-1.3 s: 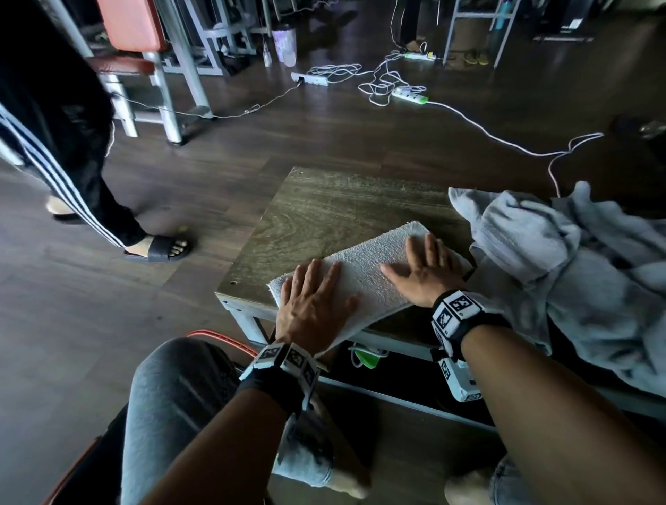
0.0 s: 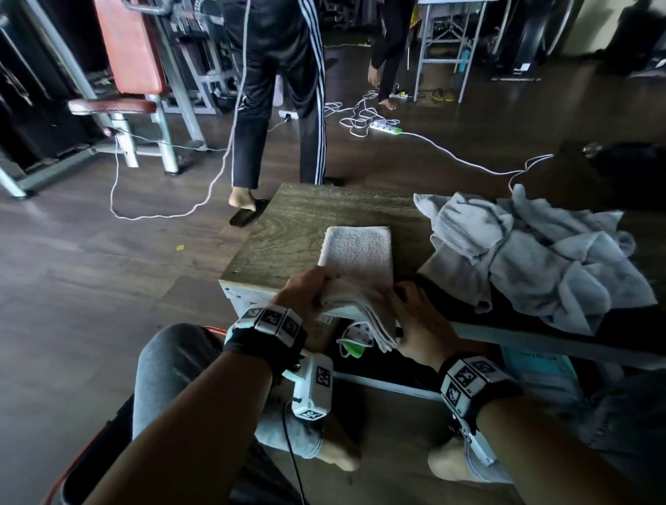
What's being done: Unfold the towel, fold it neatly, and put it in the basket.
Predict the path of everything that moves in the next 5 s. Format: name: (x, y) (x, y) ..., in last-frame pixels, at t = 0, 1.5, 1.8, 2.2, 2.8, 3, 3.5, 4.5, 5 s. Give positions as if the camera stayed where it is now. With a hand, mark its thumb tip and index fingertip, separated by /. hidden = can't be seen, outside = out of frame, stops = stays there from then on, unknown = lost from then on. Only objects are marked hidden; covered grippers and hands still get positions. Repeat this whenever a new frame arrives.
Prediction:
white towel with checkered stripe: (357, 279) (366, 266) (360, 271) (335, 267) (333, 265) (332, 262) (330, 260) (333, 267) (332, 270)
left hand: (342, 279)/(343, 280) (338, 250)/(334, 259) (331, 257)/(327, 263) (359, 270)/(348, 270) (356, 255)/(358, 253) (372, 276)/(371, 268) (356, 279)/(364, 279) (326, 257)/(323, 238) (318, 261)/(312, 240)
right hand: (387, 345)/(380, 290) (394, 245)/(399, 255) (387, 263)/(397, 274) (383, 278)/(375, 274) (370, 293)/(369, 279) (373, 294)/(365, 297) (352, 263)/(351, 249) (338, 261)/(346, 239) (344, 260)/(356, 239)

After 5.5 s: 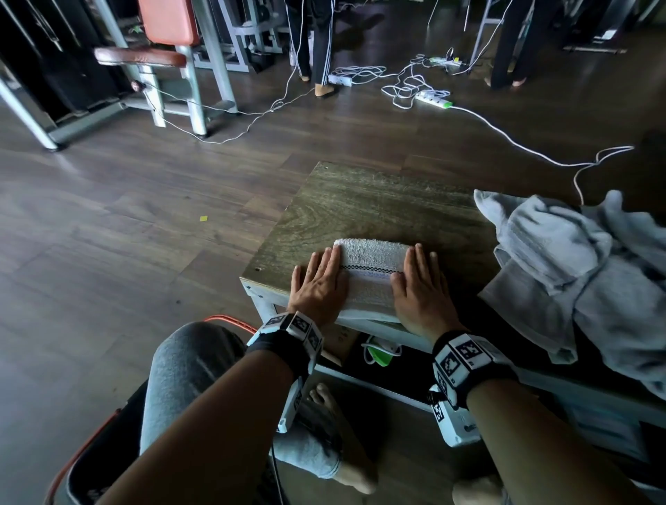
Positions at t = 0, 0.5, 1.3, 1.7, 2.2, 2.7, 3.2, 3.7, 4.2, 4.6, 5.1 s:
white towel with checkered stripe: (368, 280) (378, 282) (421, 282) (349, 244) (181, 272) (66, 384) (191, 416) (219, 399) (214, 401) (216, 400) (225, 395)
left hand: (344, 270)/(336, 245) (347, 275)/(335, 261) (412, 278)/(405, 267) (314, 247)/(314, 225) (134, 281)/(128, 254) (9, 397)/(1, 412) (166, 435)/(153, 429) (202, 417)/(212, 403) (199, 415)/(207, 408) (193, 416)/(201, 409) (185, 405)/(189, 399)
right hand: (395, 273)/(411, 248) (414, 291)/(420, 276) (472, 268)/(460, 266) (407, 212)/(429, 193) (230, 232)/(237, 235) (101, 332)/(123, 319) (204, 379)/(195, 379) (220, 385)/(224, 378) (221, 388)/(225, 380) (227, 392)/(235, 387) (209, 384)/(219, 383)

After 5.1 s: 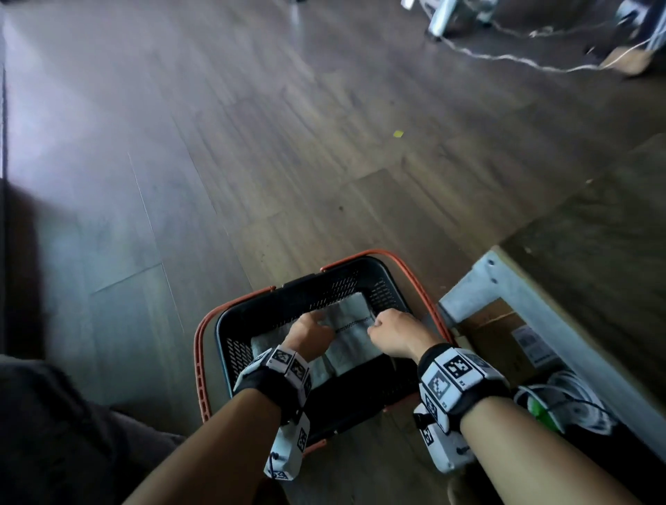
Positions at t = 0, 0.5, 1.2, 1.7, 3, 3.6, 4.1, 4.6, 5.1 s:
left hand: (331, 327)/(333, 320) (453, 316)/(469, 323) unknown
right hand: (368, 329)/(376, 334) outside/(625, 306) unknown

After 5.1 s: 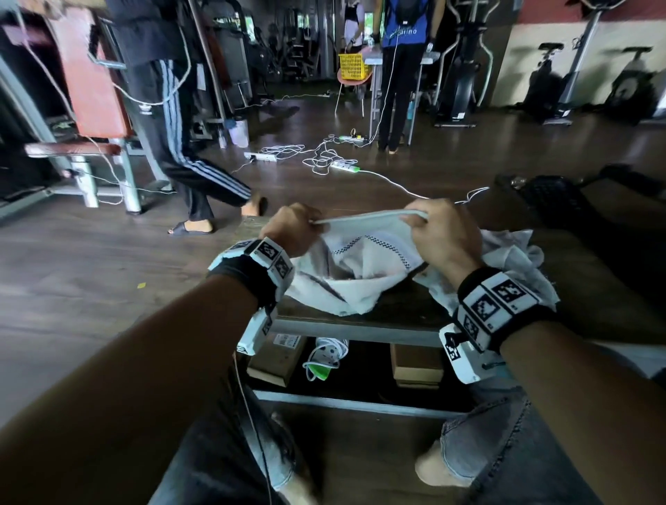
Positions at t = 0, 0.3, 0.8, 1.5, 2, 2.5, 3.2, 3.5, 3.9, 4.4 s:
white towel with checkered stripe: (354, 262) (345, 253) (337, 266) (331, 267) (343, 147) (342, 161) (340, 162) (343, 185) (338, 215) (337, 252)
left hand: (327, 224)/(325, 225) (287, 193)/(294, 198) (289, 227)/(279, 236) (319, 256)/(329, 255) (296, 129)/(297, 134) (300, 130)/(302, 133) (301, 140)/(296, 150) (290, 171)/(289, 176) (287, 229)/(282, 234) (275, 260)/(273, 265)
right hand: (404, 211)/(405, 215) (420, 208)/(423, 206) (410, 240)/(417, 251) (338, 274)/(339, 277) (398, 129)/(402, 129) (393, 146)/(397, 142) (397, 141)/(398, 139) (389, 187)/(393, 189) (393, 235)/(400, 237) (409, 267)/(414, 276)

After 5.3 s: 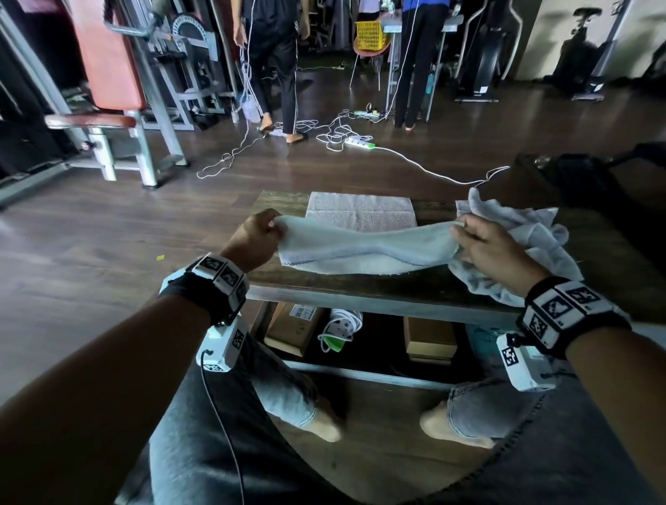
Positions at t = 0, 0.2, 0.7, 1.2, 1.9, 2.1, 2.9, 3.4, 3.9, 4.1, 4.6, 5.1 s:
white towel with checkered stripe: (363, 235) (364, 249) (364, 272) (361, 265) (361, 265) (365, 255) (377, 269) (380, 272) stops
left hand: (285, 226)/(287, 232) (276, 248)/(282, 253) (287, 242)/(290, 248) (307, 205)/(303, 215) (310, 211)/(307, 206) (339, 205)/(340, 195) (384, 223)/(386, 210) (384, 221)/(382, 220) stops
right hand: (450, 227)/(447, 239) (444, 254)/(441, 265) (439, 236)/(436, 247) (411, 202)/(413, 211) (402, 211)/(406, 209) (404, 203)/(406, 199) (400, 212)/(400, 210) (391, 221)/(382, 216) (386, 227)/(383, 217) (393, 225)/(386, 217) stops

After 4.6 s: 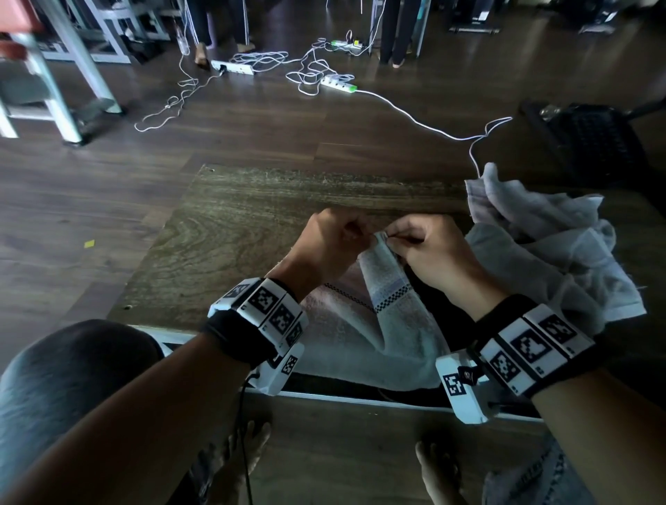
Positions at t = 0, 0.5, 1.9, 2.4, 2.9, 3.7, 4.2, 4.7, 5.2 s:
white towel with checkered stripe: (369, 323) (370, 323) (373, 324) (373, 324) (366, 304) (363, 306) (349, 305) (342, 316) (345, 278)
left hand: (367, 240)/(370, 237) (370, 242)/(367, 240) (385, 250)/(371, 248) (391, 261)/(381, 255) (338, 247)/(328, 240) (263, 236)/(254, 229) (207, 230)/(214, 219) (174, 250)/(179, 240) (168, 177)/(176, 145)
right hand: (385, 239)/(382, 236) (384, 241)/(379, 236) (384, 239)/(381, 239) (382, 244)/(382, 244) (430, 203)/(426, 201) (481, 198)/(478, 196) (492, 180)/(488, 184) (509, 167)/(501, 178) (503, 122)/(499, 134)

